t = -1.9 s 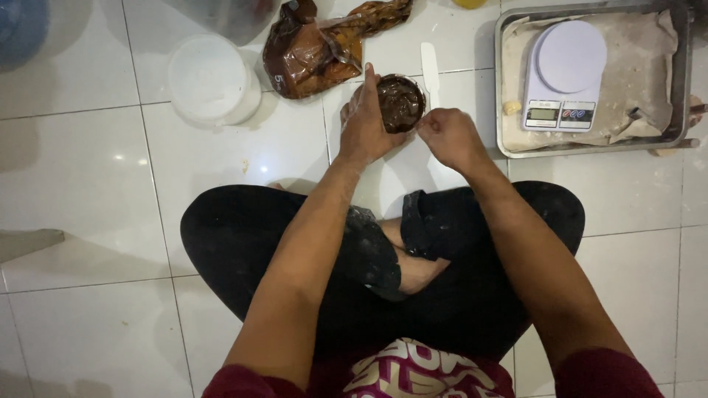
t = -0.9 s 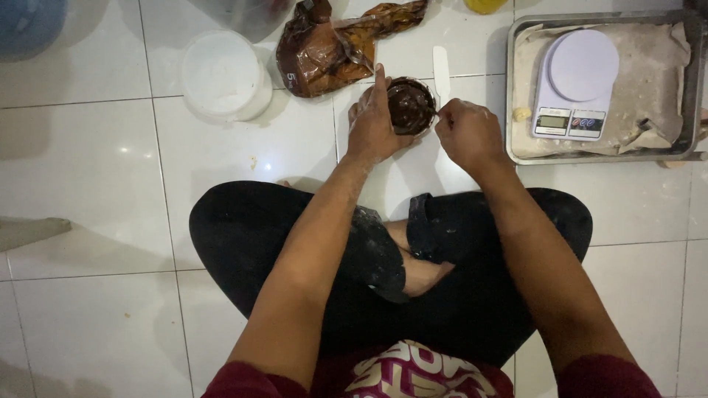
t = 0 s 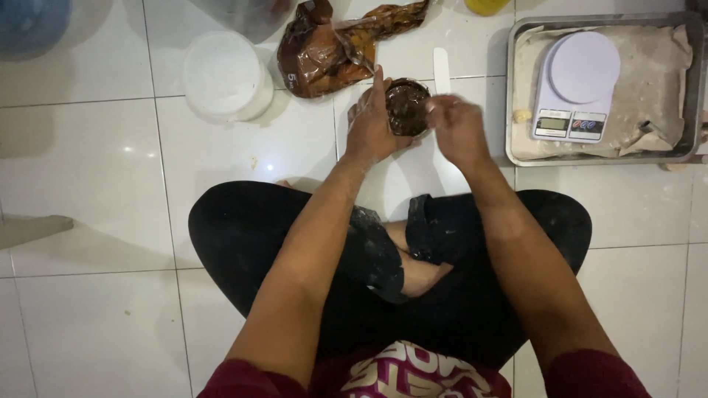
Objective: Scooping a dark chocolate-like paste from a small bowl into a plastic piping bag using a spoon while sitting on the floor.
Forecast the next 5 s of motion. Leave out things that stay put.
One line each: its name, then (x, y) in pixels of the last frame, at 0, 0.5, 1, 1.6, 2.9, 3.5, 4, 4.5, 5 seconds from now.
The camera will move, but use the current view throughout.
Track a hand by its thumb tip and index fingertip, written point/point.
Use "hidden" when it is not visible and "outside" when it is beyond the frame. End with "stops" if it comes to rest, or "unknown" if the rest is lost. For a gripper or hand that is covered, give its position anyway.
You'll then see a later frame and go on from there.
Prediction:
metal spoon: (426, 107) (432, 106) (436, 103) (427, 92) (432, 107) (440, 95) (437, 105) (434, 100) (434, 100)
right hand: (434, 110)/(429, 125) (433, 101)/(430, 118) (448, 98)/(437, 105) (433, 93)/(428, 94) (440, 105)/(431, 109) (452, 93)/(441, 92) (437, 107)/(431, 105) stops

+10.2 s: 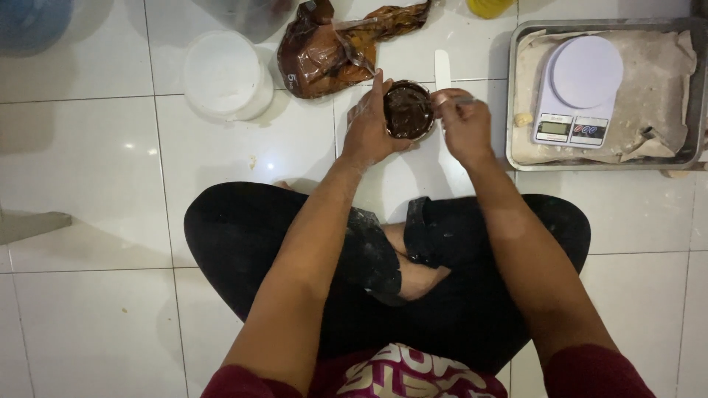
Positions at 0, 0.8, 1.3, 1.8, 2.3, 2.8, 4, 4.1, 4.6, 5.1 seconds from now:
right hand: (441, 101)/(433, 100) (440, 110)/(433, 105) (442, 110)/(433, 115) (439, 114)/(432, 112) (459, 104)/(447, 106) (433, 118)/(431, 115) (448, 100)/(440, 100) (441, 102)/(435, 99) (438, 107)/(433, 101) (446, 110)/(443, 108)

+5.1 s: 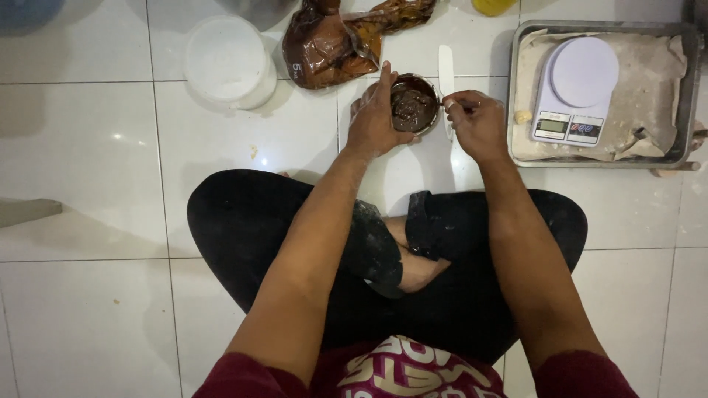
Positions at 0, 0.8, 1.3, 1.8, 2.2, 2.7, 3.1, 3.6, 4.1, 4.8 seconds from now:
metal spoon: (441, 104) (440, 100) (424, 117) (441, 104) (441, 109) (443, 112) (437, 109) (443, 108) (446, 100) (449, 101)
right hand: (450, 105)/(447, 104) (455, 98)/(446, 97) (427, 122)/(421, 116) (445, 104)/(438, 98) (451, 103)/(442, 105) (451, 107)/(441, 106) (442, 110)/(435, 107) (456, 104)/(446, 106) (451, 100)/(443, 98) (460, 96)/(449, 99)

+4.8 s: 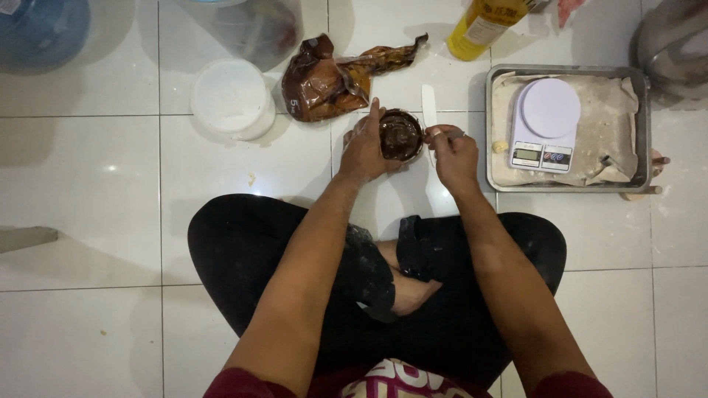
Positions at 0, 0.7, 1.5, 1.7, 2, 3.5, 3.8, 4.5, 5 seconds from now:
metal spoon: (428, 135) (423, 140) (419, 136) (425, 134) (424, 148) (426, 134) (419, 119) (420, 115) (429, 138)
right hand: (438, 131)/(428, 133) (433, 135)/(425, 138) (422, 137)/(416, 137) (429, 137)/(424, 136) (434, 151)/(430, 147) (430, 137)/(434, 136) (429, 124)/(434, 122) (438, 122)/(437, 122) (439, 142)/(441, 142)

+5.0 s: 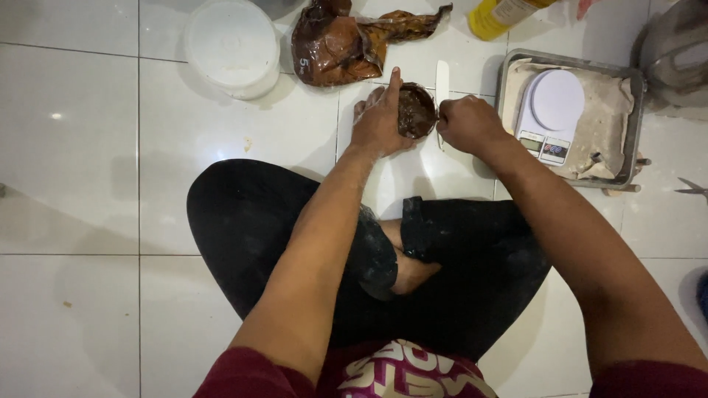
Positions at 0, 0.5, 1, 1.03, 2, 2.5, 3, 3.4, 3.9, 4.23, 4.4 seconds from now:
right hand: (448, 123)/(448, 124) (440, 126)/(440, 128) (447, 122)/(449, 127) (447, 121)/(449, 125) (439, 126)/(436, 121) (453, 125)/(454, 121) (435, 133)/(433, 131) (434, 122)/(435, 120) (432, 124)/(432, 121) stops

